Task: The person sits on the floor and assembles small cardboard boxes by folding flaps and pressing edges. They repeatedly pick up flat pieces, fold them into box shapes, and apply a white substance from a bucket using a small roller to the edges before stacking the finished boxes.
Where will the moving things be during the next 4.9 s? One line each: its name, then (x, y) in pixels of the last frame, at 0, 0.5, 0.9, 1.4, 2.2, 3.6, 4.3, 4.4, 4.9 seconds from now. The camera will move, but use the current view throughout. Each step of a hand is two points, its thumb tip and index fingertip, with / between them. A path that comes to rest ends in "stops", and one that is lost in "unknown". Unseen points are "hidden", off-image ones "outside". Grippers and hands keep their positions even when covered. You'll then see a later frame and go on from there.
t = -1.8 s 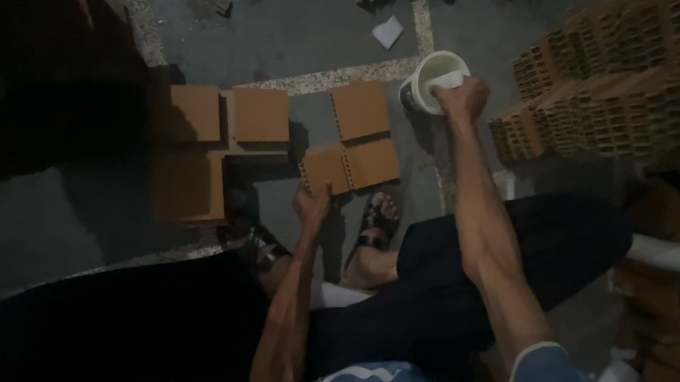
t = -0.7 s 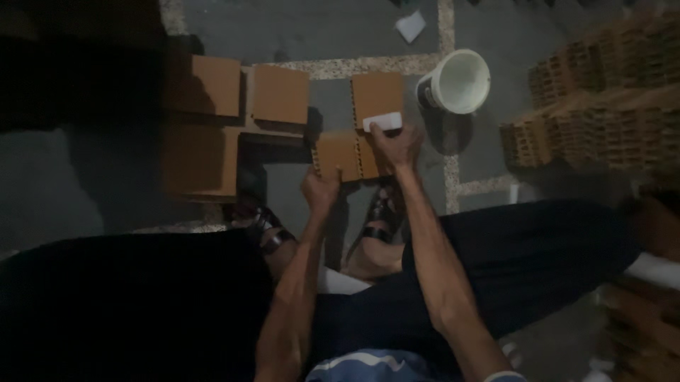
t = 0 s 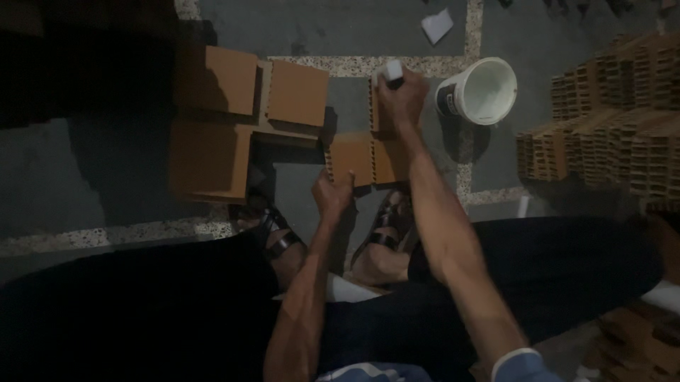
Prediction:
white foam glue applicator: (393, 72) (392, 98) (486, 97) (494, 87) (429, 139) (401, 124) (397, 118) (393, 120) (428, 147)
L-shaped three-panel honeycomb cardboard piece: (377, 139) (381, 137) (389, 132) (396, 132) (383, 137) (382, 136) (384, 139) (381, 139) (388, 136)
left hand: (350, 172)/(339, 169) (353, 170)/(340, 166) (351, 161)/(338, 156) (351, 155)/(344, 140) (340, 155)/(329, 129) stops
right hand: (380, 75)/(387, 75) (385, 102)/(391, 100) (470, 102)/(476, 107) (486, 95)/(501, 91) (422, 144)/(428, 131) (392, 125)/(400, 118) (391, 123)/(395, 112) (386, 124)/(391, 115) (422, 154)/(432, 147)

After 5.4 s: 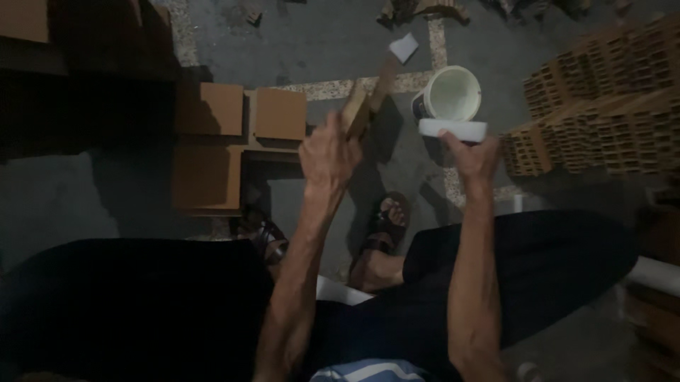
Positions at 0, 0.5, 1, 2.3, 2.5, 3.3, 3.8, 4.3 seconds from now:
white foam glue applicator: (453, 129) (466, 122) (458, 96) (453, 121) (462, 103) (380, 119) (395, 121) (392, 157)
L-shaped three-panel honeycomb cardboard piece: (367, 98) (383, 19) stops
L-shaped three-panel honeycomb cardboard piece: (229, 139) (229, 139) (235, 142) (231, 182) (253, 160) (337, 98) (346, 98) (341, 94)
left hand: (349, 139)/(336, 120) (330, 54)/(289, 29) (232, 123)/(225, 88) (232, 147)/(224, 131) (253, 133)/(244, 116) (297, 85)/(284, 56) (303, 94)/(296, 76) (295, 90)/(293, 72)
right hand: (441, 133)/(455, 127) (461, 124)/(471, 121) (453, 100)/(465, 94) (468, 114)/(464, 117) (483, 104)/(474, 106) (365, 126)/(373, 117) (389, 122)/(399, 115) (390, 161)/(399, 155)

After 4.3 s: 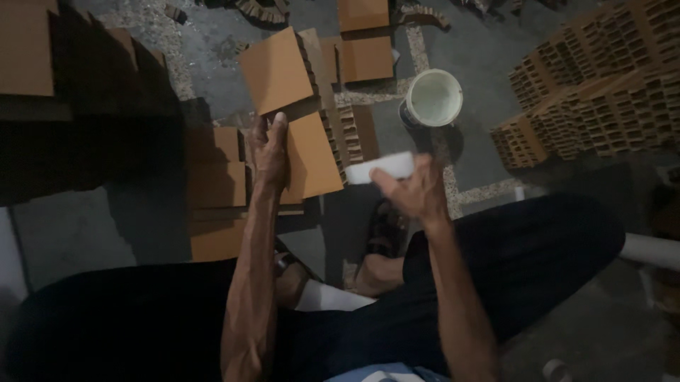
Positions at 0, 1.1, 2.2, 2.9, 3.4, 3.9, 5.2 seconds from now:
white foam glue applicator: (380, 168) (383, 140) (454, 104) (466, 66) (441, 89) (384, 109) (404, 86)
L-shaped three-panel honeycomb cardboard piece: (313, 115) (322, 114) (324, 122) (319, 118) (319, 135) (325, 135) (342, 156)
left hand: (281, 117)/(279, 100) (292, 117)/(291, 100) (290, 124)/(276, 101) (281, 116)/(278, 107) (302, 118)/(286, 101) (297, 121)/(292, 99) (318, 135)/(317, 111)
right hand: (378, 171)/(387, 164) (378, 145)/(388, 145) (445, 117)/(453, 116) (466, 76)/(475, 82) (445, 85)/(445, 85) (373, 115)/(386, 105) (393, 95)/(415, 93)

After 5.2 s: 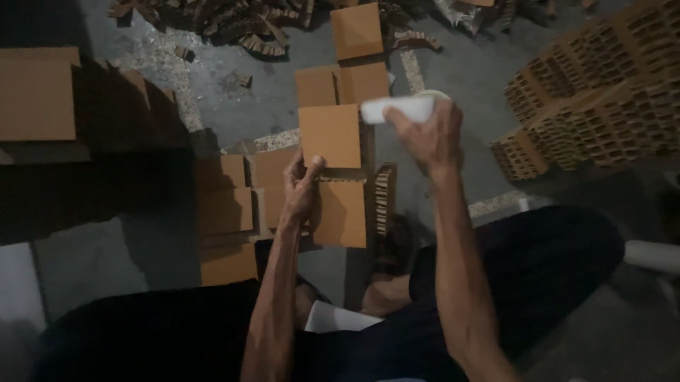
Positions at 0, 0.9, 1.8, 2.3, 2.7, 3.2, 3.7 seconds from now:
white foam glue applicator: (397, 109) (400, 167) (411, 110) (391, 205) (404, 228) (433, 114) (461, 106)
L-shaped three-panel honeycomb cardboard piece: (342, 178) (341, 179) (346, 182) (332, 170) (324, 161) (320, 149) (315, 131)
left hand: (319, 159)/(317, 137) (317, 160)/(316, 136) (323, 163)/(321, 137) (309, 156)/(306, 130) (287, 149)/(288, 137) (255, 152)/(271, 138) (277, 153)/(289, 138)
right hand: (388, 119)/(409, 115) (392, 163)/(406, 149) (401, 123)/(412, 117) (384, 211)/(389, 200) (401, 227)/(407, 215) (425, 118)/(440, 112) (458, 105)/(462, 110)

